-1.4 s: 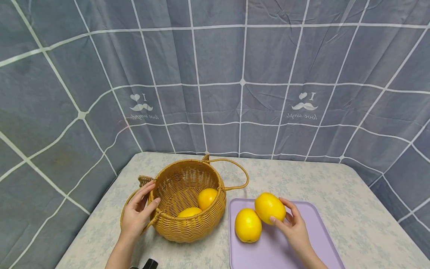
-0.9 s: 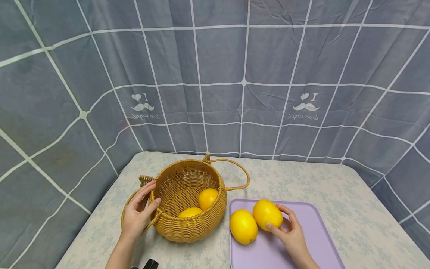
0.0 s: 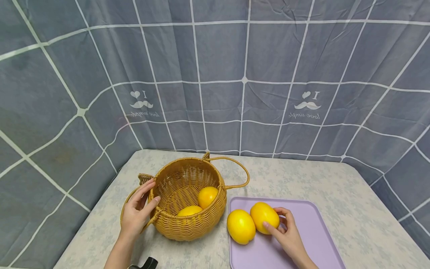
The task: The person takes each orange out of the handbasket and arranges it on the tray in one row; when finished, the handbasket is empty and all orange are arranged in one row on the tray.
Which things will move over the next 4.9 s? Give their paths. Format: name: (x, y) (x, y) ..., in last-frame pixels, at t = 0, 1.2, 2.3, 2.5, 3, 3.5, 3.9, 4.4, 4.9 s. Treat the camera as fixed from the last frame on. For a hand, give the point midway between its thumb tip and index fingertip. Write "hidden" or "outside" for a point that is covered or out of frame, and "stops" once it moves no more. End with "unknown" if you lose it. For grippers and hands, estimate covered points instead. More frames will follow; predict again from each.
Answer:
yellow-orange oval orange: (265, 217) (266, 223) (267, 221) (268, 222) (269, 223) (269, 221) (270, 221) (271, 220) (272, 224)

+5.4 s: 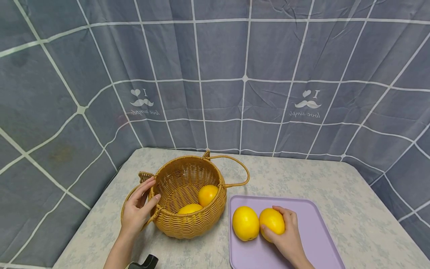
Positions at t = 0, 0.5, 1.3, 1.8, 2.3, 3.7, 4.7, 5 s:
right hand: (265, 216) (266, 215) (267, 213) (271, 203) (266, 184) (193, 168) (177, 184) (177, 189)

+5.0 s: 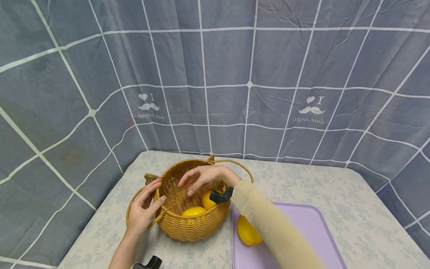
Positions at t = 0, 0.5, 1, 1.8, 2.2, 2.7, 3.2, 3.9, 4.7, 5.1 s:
yellow-orange oval orange: (211, 200) (211, 200) (211, 200) (211, 200) (211, 200) (208, 203) (205, 206) (202, 206) stops
right hand: (181, 191) (182, 195) (183, 197) (188, 202) (190, 203) (192, 206) stops

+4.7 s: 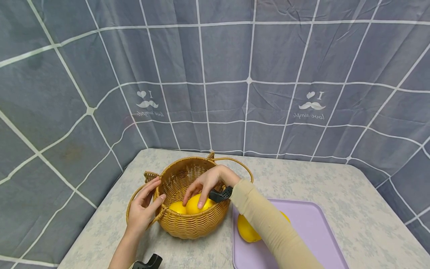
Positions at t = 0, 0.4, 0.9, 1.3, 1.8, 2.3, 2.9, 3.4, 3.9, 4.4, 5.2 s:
yellow-orange oval orange: (199, 205) (199, 205) (197, 202) (193, 199) (191, 191) (202, 179) (226, 175) (248, 185) (264, 192) (282, 199) (296, 208)
right hand: (189, 206) (190, 206) (186, 201) (182, 195) (182, 184) (194, 168) (220, 165) (243, 174) (260, 182) (280, 188) (295, 195)

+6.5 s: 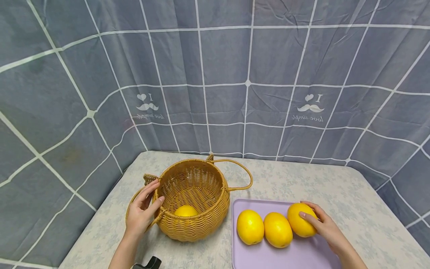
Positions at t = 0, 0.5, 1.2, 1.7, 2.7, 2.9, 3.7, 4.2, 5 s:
right hand: (300, 207) (296, 214) (296, 217) (296, 214) (297, 212) (297, 212) (301, 210) (301, 203) (291, 183)

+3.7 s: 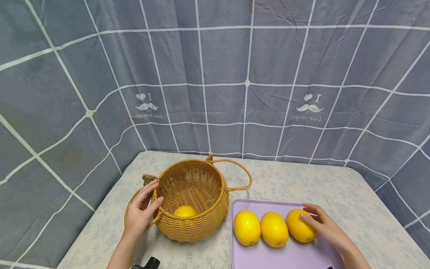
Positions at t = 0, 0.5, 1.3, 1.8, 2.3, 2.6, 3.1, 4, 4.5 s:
right hand: (301, 211) (301, 203) (290, 183) (271, 170) (247, 166) (233, 164) (210, 164) (183, 174) (175, 181)

